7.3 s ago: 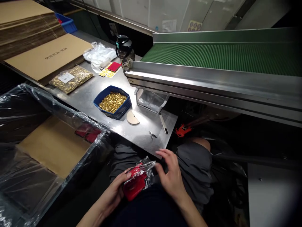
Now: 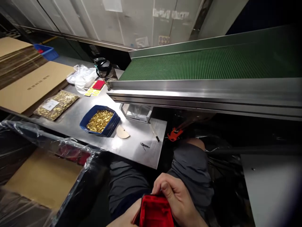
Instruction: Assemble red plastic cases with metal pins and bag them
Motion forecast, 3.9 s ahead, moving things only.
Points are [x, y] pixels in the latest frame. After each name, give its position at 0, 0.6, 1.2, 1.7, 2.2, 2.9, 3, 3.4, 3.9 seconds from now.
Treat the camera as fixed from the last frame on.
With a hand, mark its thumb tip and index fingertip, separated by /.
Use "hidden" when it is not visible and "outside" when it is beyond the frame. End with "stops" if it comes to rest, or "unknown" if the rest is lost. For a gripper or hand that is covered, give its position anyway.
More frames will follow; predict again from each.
red plastic case with black trim: [156, 212] [152, 211] [149, 202] [139, 205] [130, 221] [126, 223] [126, 223] [129, 226] [134, 226]
metal nail clipper: [145, 146] [145, 146] [145, 146] [145, 146] [145, 153] [142, 182] [141, 187] [139, 213] [140, 208]
left hand: [152, 206]/[162, 200] outside/[162, 195] [143, 200]/[157, 187] [131, 189]/[152, 180] [119, 213]/[139, 191] outside/[139, 195] outside/[139, 195] outside/[138, 186] outside/[140, 185]
right hand: [162, 182]/[155, 197] [169, 180]/[166, 193] [150, 191]/[144, 185] [151, 162]/[150, 165] [145, 157]/[144, 154] unknown

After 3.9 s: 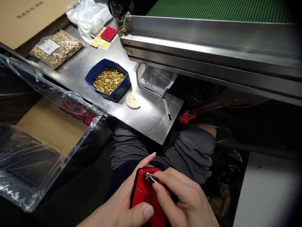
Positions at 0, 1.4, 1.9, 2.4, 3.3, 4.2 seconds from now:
red plastic case with black trim: [147, 194] [148, 198] [150, 195] [148, 188] [150, 194] [142, 173]
metal nail clipper: [151, 178] [149, 173] [176, 152] [149, 180] [154, 181] [154, 124]
left hand: [151, 207]/[152, 156] [149, 201]/[157, 158] [147, 192]/[155, 160] [155, 219]/[154, 157] [158, 217]/[157, 160] [153, 202]/[141, 145]
right hand: [160, 183]/[152, 181] [162, 182]/[154, 167] [176, 161]/[174, 151] [155, 194]/[147, 189] [163, 185]/[161, 195] [154, 125]/[156, 120]

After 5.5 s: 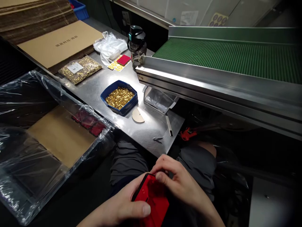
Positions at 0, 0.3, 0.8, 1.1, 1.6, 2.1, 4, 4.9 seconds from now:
red plastic case with black trim: [151, 199] [153, 202] outside outside outside outside outside [133, 179]
metal nail clipper: [158, 139] [157, 140] [173, 195] outside outside outside hidden [157, 133]
left hand: [150, 209]/[162, 180] [150, 217]/[156, 180] [134, 226]/[154, 217] outside/[158, 224] outside outside outside [140, 175]/[149, 176]
right hand: [156, 170]/[152, 171] [159, 142]/[158, 138] [174, 201]/[169, 192] outside outside outside unknown

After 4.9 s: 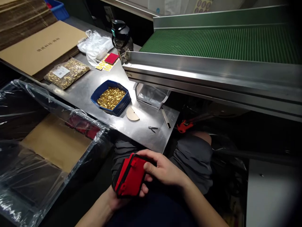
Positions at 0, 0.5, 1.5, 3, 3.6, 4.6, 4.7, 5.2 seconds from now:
red plastic case with black trim: [130, 176] [137, 184] [137, 165] [145, 197] [144, 199] [149, 198] [147, 200] [146, 197]
beige half-round pad: [132, 114] [132, 114] [156, 145] [156, 190] [159, 206] [151, 192] [159, 197] [153, 191]
left hand: [137, 171]/[147, 172] [132, 166]/[144, 165] [148, 185]/[129, 156] [140, 167]/[146, 170] [145, 166]/[152, 172] [151, 168]/[158, 176] [150, 168]/[158, 177] [147, 168]/[155, 176]
right hand: [144, 162]/[137, 155] [141, 170]/[137, 166] [151, 152]/[148, 149] [157, 193]/[156, 190] [161, 211]/[161, 206] [162, 207]/[164, 201] [162, 206]/[162, 201] [160, 204]/[161, 200]

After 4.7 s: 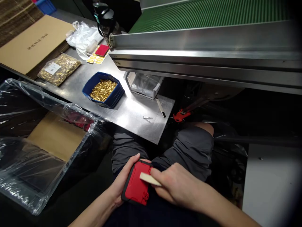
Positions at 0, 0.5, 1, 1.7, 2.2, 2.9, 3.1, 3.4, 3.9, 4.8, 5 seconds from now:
red plastic case with black trim: [138, 183] [137, 180] [138, 179] [134, 180] [137, 182] [136, 180] [134, 179] [130, 172] [111, 166] [117, 169] [116, 171]
beige half-round pad: [150, 180] [145, 175] [143, 179] [175, 172] [143, 188] [151, 184] [152, 183] [139, 141] [131, 102] stops
orange air blow gun: [181, 116] [181, 116] [181, 116] [181, 116] [181, 116] [181, 116] [181, 116] [181, 116] [177, 116] [141, 171] [137, 170]
left hand: [142, 154]/[150, 162] [139, 154]/[147, 162] [139, 153]/[147, 161] [135, 153]/[147, 158] [138, 155]/[148, 162] [137, 152]/[146, 160] [135, 152]/[145, 160] [131, 149]/[140, 153] [108, 154]/[117, 152] [110, 155]/[120, 153] [111, 156]/[120, 153]
right hand: [151, 186]/[152, 182] [149, 185]/[151, 182] [151, 188]/[152, 185] [173, 172]/[169, 167] [153, 198]/[153, 197] [152, 188]/[149, 188] [151, 186]/[148, 185] [136, 143]/[141, 143] [176, 117]/[179, 112] [146, 173]/[148, 167] [141, 173]/[146, 169]

